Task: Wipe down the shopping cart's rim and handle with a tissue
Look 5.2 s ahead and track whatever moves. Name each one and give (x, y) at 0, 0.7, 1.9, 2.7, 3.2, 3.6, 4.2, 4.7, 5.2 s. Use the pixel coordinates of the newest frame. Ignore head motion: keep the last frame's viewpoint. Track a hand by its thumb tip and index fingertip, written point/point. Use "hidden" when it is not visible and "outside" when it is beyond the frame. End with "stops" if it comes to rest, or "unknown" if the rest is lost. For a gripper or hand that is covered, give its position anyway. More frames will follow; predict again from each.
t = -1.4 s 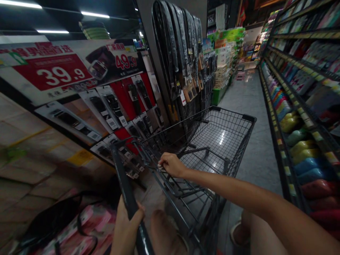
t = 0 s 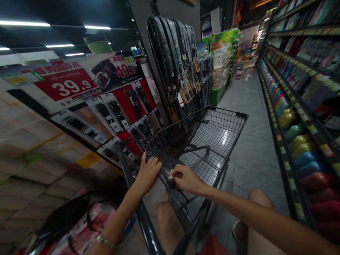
white tissue: (171, 175) (186, 194) (186, 192) (189, 175) (181, 174) (179, 171) (177, 168) (162, 158) (167, 159)
left hand: (154, 169)/(160, 170) (153, 171)/(161, 170) (158, 168)/(164, 168) (160, 168)/(165, 168) (160, 168)/(165, 169) (160, 168)/(165, 168) (155, 168)/(164, 162) (156, 159)/(159, 156) (158, 159)/(158, 157)
right hand: (176, 179)/(171, 180) (194, 200)/(188, 202) (189, 196)/(185, 199) (195, 178)/(189, 177) (181, 177)/(181, 181) unknown

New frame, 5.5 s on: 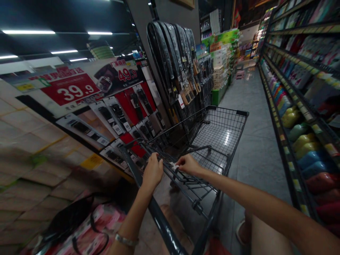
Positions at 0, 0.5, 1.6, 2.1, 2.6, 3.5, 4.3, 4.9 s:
black wire shopping cart: (190, 160) (192, 161) (195, 160) (195, 156) (190, 157) (198, 155) stops
white tissue: (174, 166) (188, 191) (210, 185) (220, 162) (214, 164) (192, 184) (189, 182) (221, 165)
left hand: (164, 158)/(160, 155) (166, 159)/(162, 155) (217, 217)/(215, 200) (208, 201)/(211, 211) (193, 199)/(195, 207) (188, 189)/(186, 190) (185, 187)/(180, 183) (183, 181)/(176, 182)
right hand: (173, 166)/(175, 166) (190, 191)/(186, 193) (220, 200)/(213, 201) (223, 167)/(217, 170) (217, 166)/(212, 170) (200, 183)/(192, 182) (192, 183)/(188, 181) (222, 164)/(217, 165)

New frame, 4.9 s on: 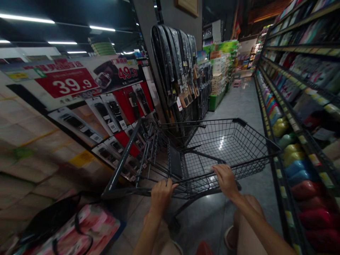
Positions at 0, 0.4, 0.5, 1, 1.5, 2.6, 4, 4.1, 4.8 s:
black wire shopping cart: (194, 158) (193, 157) (193, 157) (193, 156) (193, 157) (192, 156) (191, 156) (190, 157) (181, 162)
white tissue: (214, 169) (212, 170) (197, 172) (187, 182) (227, 168) (171, 176) (195, 176) (182, 177) (141, 189)
left hand: (176, 184)/(168, 184) (176, 184)/(169, 183) (175, 184)/(169, 182) (174, 182)/(167, 182) (176, 183)/(169, 185) (174, 182)/(169, 182) (177, 182)/(171, 183) (178, 182)/(171, 184) (131, 192)/(137, 195)
right hand: (215, 169)/(210, 169) (215, 172)/(210, 170) (204, 176)/(198, 174) (192, 182)/(188, 187) (230, 171)/(228, 168) (177, 179)/(173, 182) (196, 173)/(192, 174) (187, 175)/(182, 177) (147, 190)/(139, 193)

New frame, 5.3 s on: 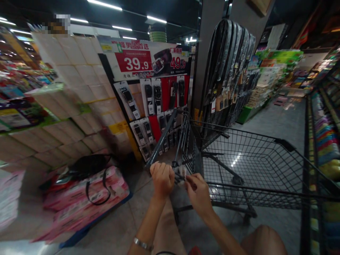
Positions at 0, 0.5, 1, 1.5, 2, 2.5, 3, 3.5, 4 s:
black wire shopping cart: (218, 163) (220, 163) (225, 162) (229, 162) (225, 160) (224, 161) (229, 161) stops
white tissue: (182, 174) (190, 173) (232, 180) (267, 182) (251, 181) (196, 176) (209, 174) (258, 179) (294, 183)
right hand: (188, 181)/(184, 177) (197, 182)/(189, 178) (239, 186)/(233, 181) (277, 186)/(272, 186) (255, 186)/(250, 184) (198, 183)/(192, 177) (216, 189)/(209, 182) (259, 190)/(257, 186) (297, 192)/(291, 186)

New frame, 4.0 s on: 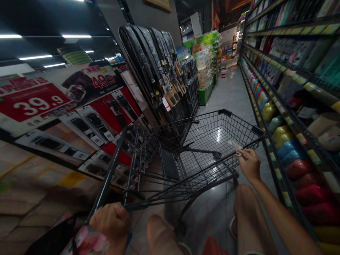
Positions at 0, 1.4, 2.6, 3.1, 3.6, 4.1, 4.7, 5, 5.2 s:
black wire shopping cart: (184, 159) (181, 160) (178, 163) (177, 165) (175, 164) (178, 163) (179, 160) stops
white tissue: (235, 147) (184, 175) (191, 183) (187, 180) (182, 183) (187, 185) (205, 176) (199, 176) (202, 177)
left hand: (117, 207)/(121, 211) (183, 185)/(179, 181) (182, 185)/(179, 180) (182, 184)/(178, 182) (180, 181)/(179, 183) (181, 181)/(178, 182) (177, 178)/(174, 177) (174, 178)/(170, 176) (171, 179)/(167, 177)
right hand: (239, 154)/(235, 150) (189, 182)/(181, 181) (191, 187)/(192, 186) (187, 186)/(186, 186) (183, 188)/(181, 189) (186, 188)/(186, 188) (206, 177)/(208, 177) (197, 175)/(197, 177) (202, 178)/(201, 178)

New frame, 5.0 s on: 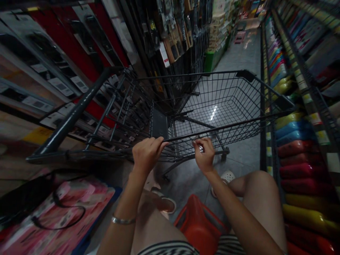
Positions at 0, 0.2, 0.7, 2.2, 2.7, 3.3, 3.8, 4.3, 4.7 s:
black wire shopping cart: (178, 119) (178, 121) (176, 122) (167, 124) (166, 125) (161, 125) stops
white tissue: (198, 145) (200, 146) (193, 148) (186, 139) (195, 143) (205, 140) (242, 127) (246, 107) (245, 117)
left hand: (167, 143)/(162, 141) (164, 144)/(158, 142) (152, 148)/(148, 146) (178, 142)/(177, 131) (173, 137)/(177, 131) (170, 138)/(173, 133) (163, 140)/(166, 136) (163, 141)/(166, 136) (163, 142)/(167, 136)
right hand: (196, 143)/(195, 144) (199, 147)/(198, 147) (197, 151)/(195, 151) (194, 140)/(192, 140) (196, 142)/(196, 144) (206, 138)/(206, 141) (240, 126)/(245, 127) (246, 107)/(245, 109) (248, 113)/(244, 114)

